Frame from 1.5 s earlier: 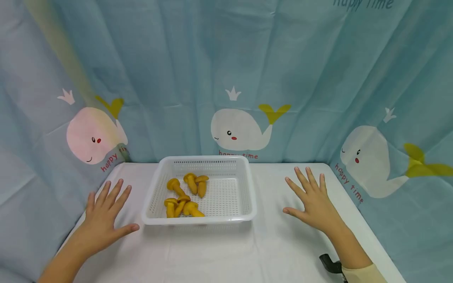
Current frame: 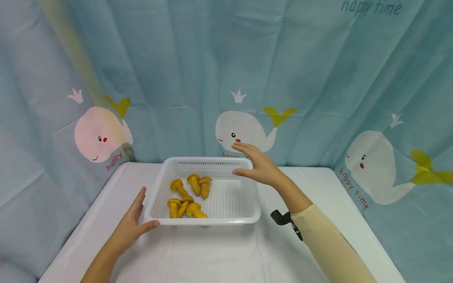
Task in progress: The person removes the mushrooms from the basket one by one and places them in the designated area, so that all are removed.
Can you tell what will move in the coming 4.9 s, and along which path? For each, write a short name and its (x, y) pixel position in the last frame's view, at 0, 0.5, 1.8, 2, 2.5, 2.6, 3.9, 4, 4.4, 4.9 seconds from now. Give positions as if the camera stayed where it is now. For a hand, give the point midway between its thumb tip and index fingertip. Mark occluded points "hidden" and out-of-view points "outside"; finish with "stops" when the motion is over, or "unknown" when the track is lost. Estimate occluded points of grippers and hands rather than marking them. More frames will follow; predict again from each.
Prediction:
right hand: (228, 160) (216, 156) (197, 170) (197, 175) (198, 178) (198, 179) (199, 184) (199, 184) (199, 183) (196, 176)

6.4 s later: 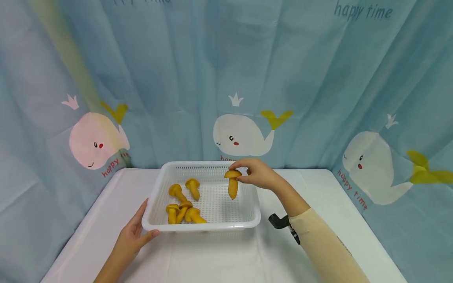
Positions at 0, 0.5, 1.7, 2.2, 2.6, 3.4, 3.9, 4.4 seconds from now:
yellow mushroom: (233, 183) (253, 182) (267, 189) (266, 194) stops
right hand: (228, 177) (249, 173) (264, 184) (262, 187) (262, 188) (264, 185) (263, 170) (252, 157)

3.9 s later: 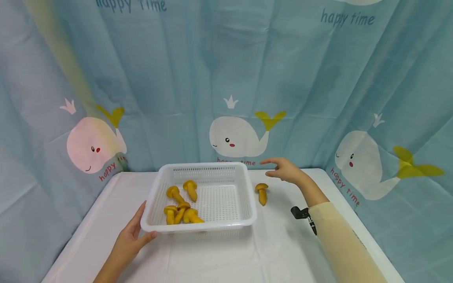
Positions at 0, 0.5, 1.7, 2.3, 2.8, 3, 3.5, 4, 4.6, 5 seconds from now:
right hand: (258, 170) (248, 157) (203, 158) (191, 167) (186, 174) (186, 178) (184, 185) (184, 186) stops

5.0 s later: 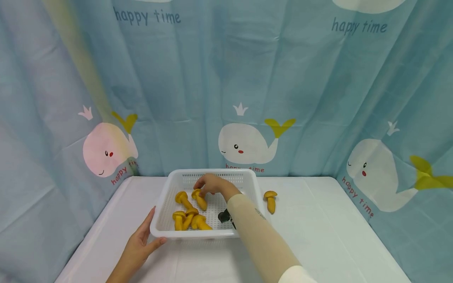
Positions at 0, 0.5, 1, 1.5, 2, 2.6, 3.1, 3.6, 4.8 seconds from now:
yellow mushroom: (199, 199) (197, 195) (196, 188) (203, 186) (213, 186) (237, 186) (262, 185) (279, 190) (289, 198)
right hand: (191, 194) (188, 189) (187, 181) (195, 178) (207, 178) (232, 176) (259, 176) (276, 182) (284, 190)

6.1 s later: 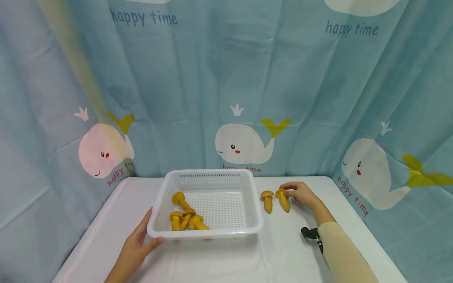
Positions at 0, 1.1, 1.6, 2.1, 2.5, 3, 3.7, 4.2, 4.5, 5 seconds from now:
right hand: (279, 191) (272, 176) (262, 168) (245, 164) (230, 161) (211, 164) (186, 173) (176, 182) (175, 186) (173, 193)

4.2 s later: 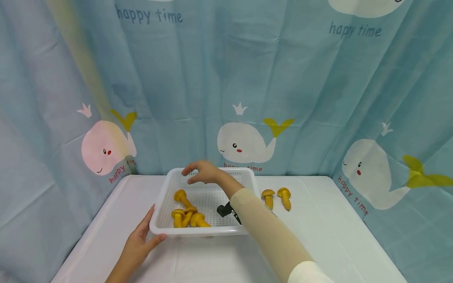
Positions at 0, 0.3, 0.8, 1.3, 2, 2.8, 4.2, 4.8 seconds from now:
yellow mushroom: (183, 199) (183, 199) (183, 199) (183, 198) (185, 200) (187, 185) (234, 185) (256, 192)
right hand: (178, 180) (177, 184) (175, 191) (175, 193) (174, 195) (175, 177) (228, 175) (254, 183)

